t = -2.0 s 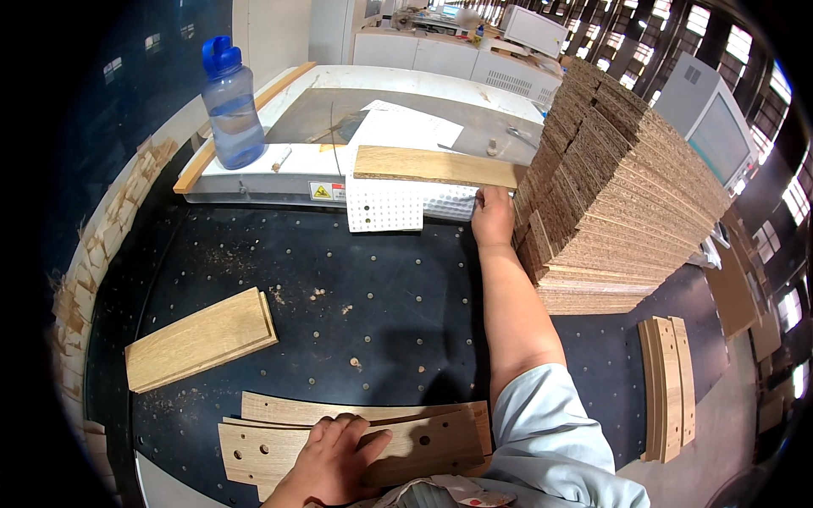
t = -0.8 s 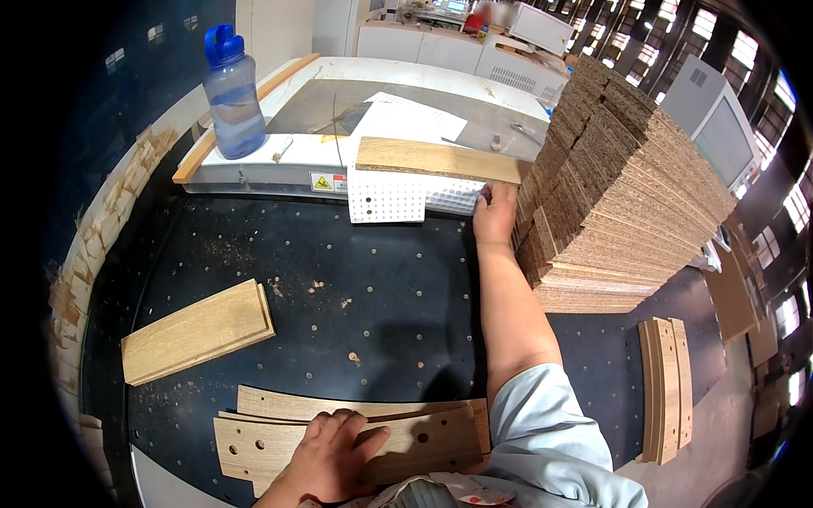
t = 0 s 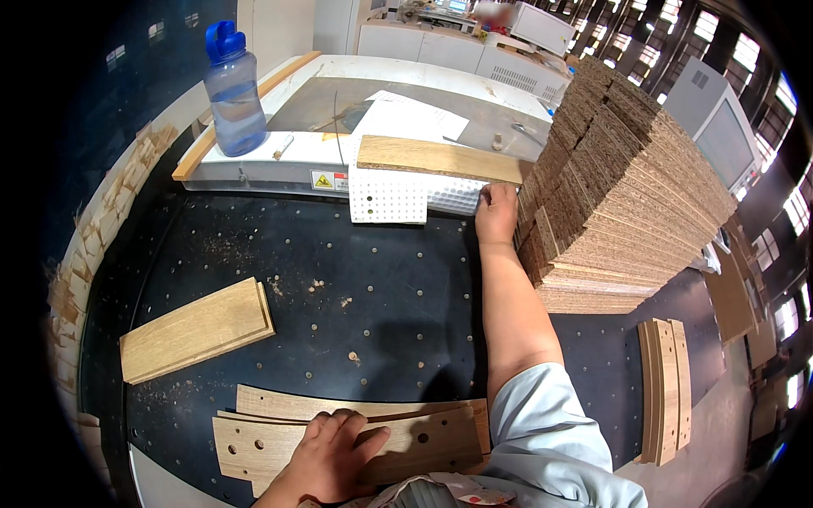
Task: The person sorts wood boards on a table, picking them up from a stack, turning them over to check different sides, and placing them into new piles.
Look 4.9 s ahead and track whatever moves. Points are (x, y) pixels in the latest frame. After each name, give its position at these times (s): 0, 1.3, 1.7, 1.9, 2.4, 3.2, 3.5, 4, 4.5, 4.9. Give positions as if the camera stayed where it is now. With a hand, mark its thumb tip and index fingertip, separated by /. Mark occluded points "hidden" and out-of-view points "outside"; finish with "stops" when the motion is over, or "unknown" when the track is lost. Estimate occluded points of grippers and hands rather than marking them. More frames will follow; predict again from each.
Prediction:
bunch of wood boards with large drilled holes: (348, 444) (349, 446) (348, 446) (348, 447) (348, 446) (349, 446) (350, 452) (366, 427) (418, 441) (421, 479)
small round sticker: hidden hidden hidden hidden hidden hidden hidden (480, 424) outside outside
left hand: (374, 487)/(387, 437) (375, 487)/(384, 438) (373, 488)/(384, 438) (373, 488)/(384, 439) (375, 488)/(384, 439) (378, 486)/(384, 439) (373, 487)/(386, 439) (350, 464)/(356, 408) (348, 477)/(381, 421) (348, 496)/(401, 480)
right hand: (485, 196)/(485, 193) (488, 195)/(488, 189) (489, 195)/(489, 190) (488, 195)/(489, 190) (481, 192)/(481, 188) (480, 192)/(478, 186) (473, 206)/(478, 201) (482, 427)/(495, 413) outside/(557, 504) outside

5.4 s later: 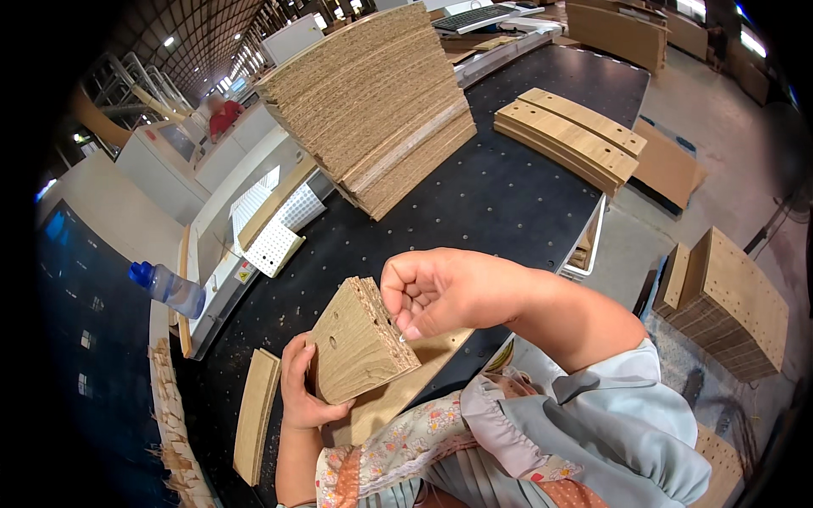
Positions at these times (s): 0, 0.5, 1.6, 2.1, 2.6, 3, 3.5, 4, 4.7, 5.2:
bunch of wood boards with large drilled holes: (356, 345) (358, 348) (358, 347) (358, 347) (359, 345) (367, 337) (403, 313) (559, 132) stops
left hand: (351, 398)/(314, 345) (352, 401)/(317, 348) (355, 401)/(316, 348) (355, 399)/(316, 349) (359, 396)/(321, 347) (372, 379)/(351, 327) (425, 348)/(445, 298) (469, 310)/(481, 249) (428, 359)/(399, 312) (406, 378)/(370, 332)
right hand: (410, 336)/(395, 317) (411, 339)/(406, 321) (401, 341)/(405, 336) (396, 345)/(405, 334) (389, 323)/(404, 307) (443, 318)/(436, 273) (485, 341)/(469, 300) (604, 194)/(611, 162) (601, 169)/(598, 137) (595, 166)/(591, 132)

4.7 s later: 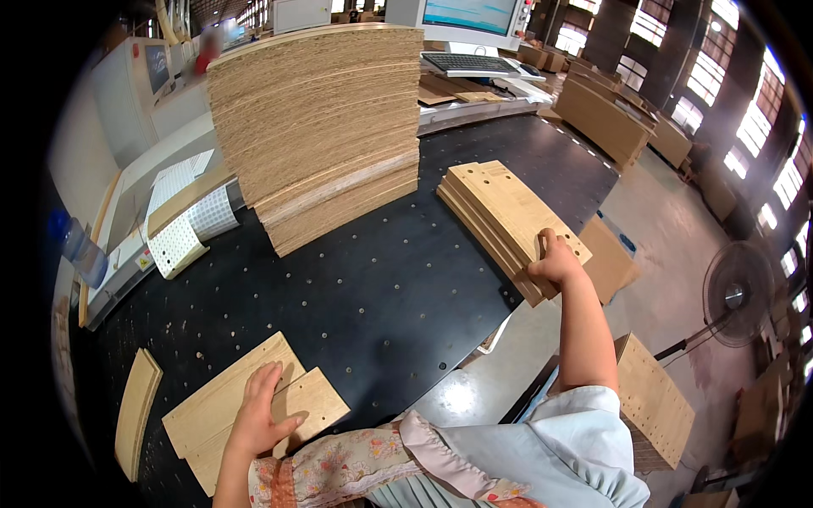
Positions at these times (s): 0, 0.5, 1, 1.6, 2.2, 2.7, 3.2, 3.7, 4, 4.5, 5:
light wood board with small holes: (273, 428) (273, 428) (273, 428) (275, 437) (247, 388) (248, 387) (241, 389) (246, 398) (245, 402) (228, 385) (143, 283)
light wood board with small holes: (232, 396) (232, 396) (232, 396) (232, 396) (225, 388) (220, 377) (215, 381) (213, 385) (213, 394) (191, 377) (112, 295)
left hand: (300, 423)/(278, 368) (275, 436)/(245, 382) (226, 446)/(192, 405) (226, 491)/(195, 468) (190, 440)/(167, 416) (183, 438)/(154, 412) (188, 436)/(158, 404) (194, 436)/(187, 419) (190, 440)/(184, 429) (182, 430)/(173, 414) (153, 369)/(146, 357)
right hand: (533, 272)/(543, 237) (528, 266)/(537, 227) (471, 265)/(482, 225) (354, 424)/(333, 391) (309, 368)/(311, 331) (313, 358)/(318, 317) (282, 389)/(241, 353) (275, 385)/(262, 375) (269, 388)/(261, 382) (241, 371)/(234, 370) (131, 345)/(112, 304)

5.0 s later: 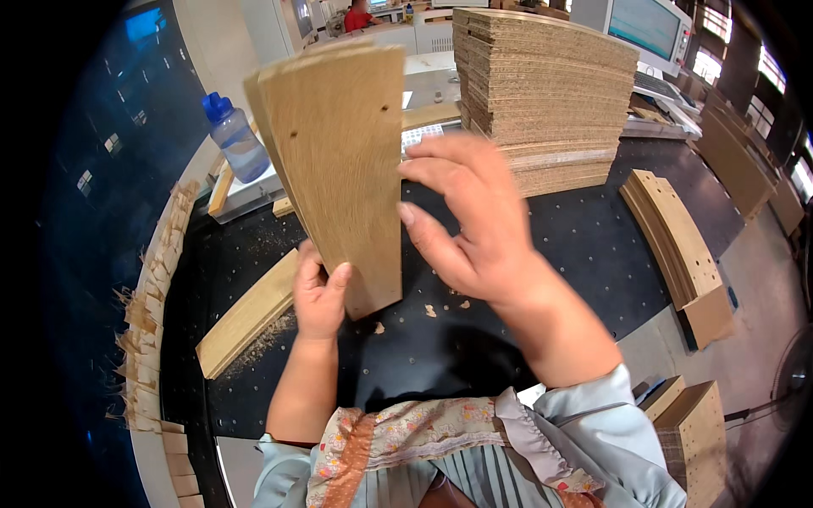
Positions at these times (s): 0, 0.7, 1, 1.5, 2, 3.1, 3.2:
light wood board with small holes: (346, 184) (331, 193) (305, 233) (301, 223) (324, 287) (333, 181) (338, 187)
light wood board with small holes: (323, 178) (320, 186) (311, 225) (308, 205) (329, 268) (341, 176) (346, 183)
left hand: (350, 266)/(343, 252) (331, 233)/(316, 213) (284, 225)/(315, 211) (276, 245)/(286, 214) (347, 307)/(354, 298) (364, 245)/(349, 220) (367, 248)/(351, 224)
right hand: (403, 220)/(406, 168) (370, 257)/(377, 214) (392, 283)/(386, 236) (445, 217)/(418, 217) (379, 286)/(359, 303) (387, 241)/(388, 224) (386, 246)/(389, 224)

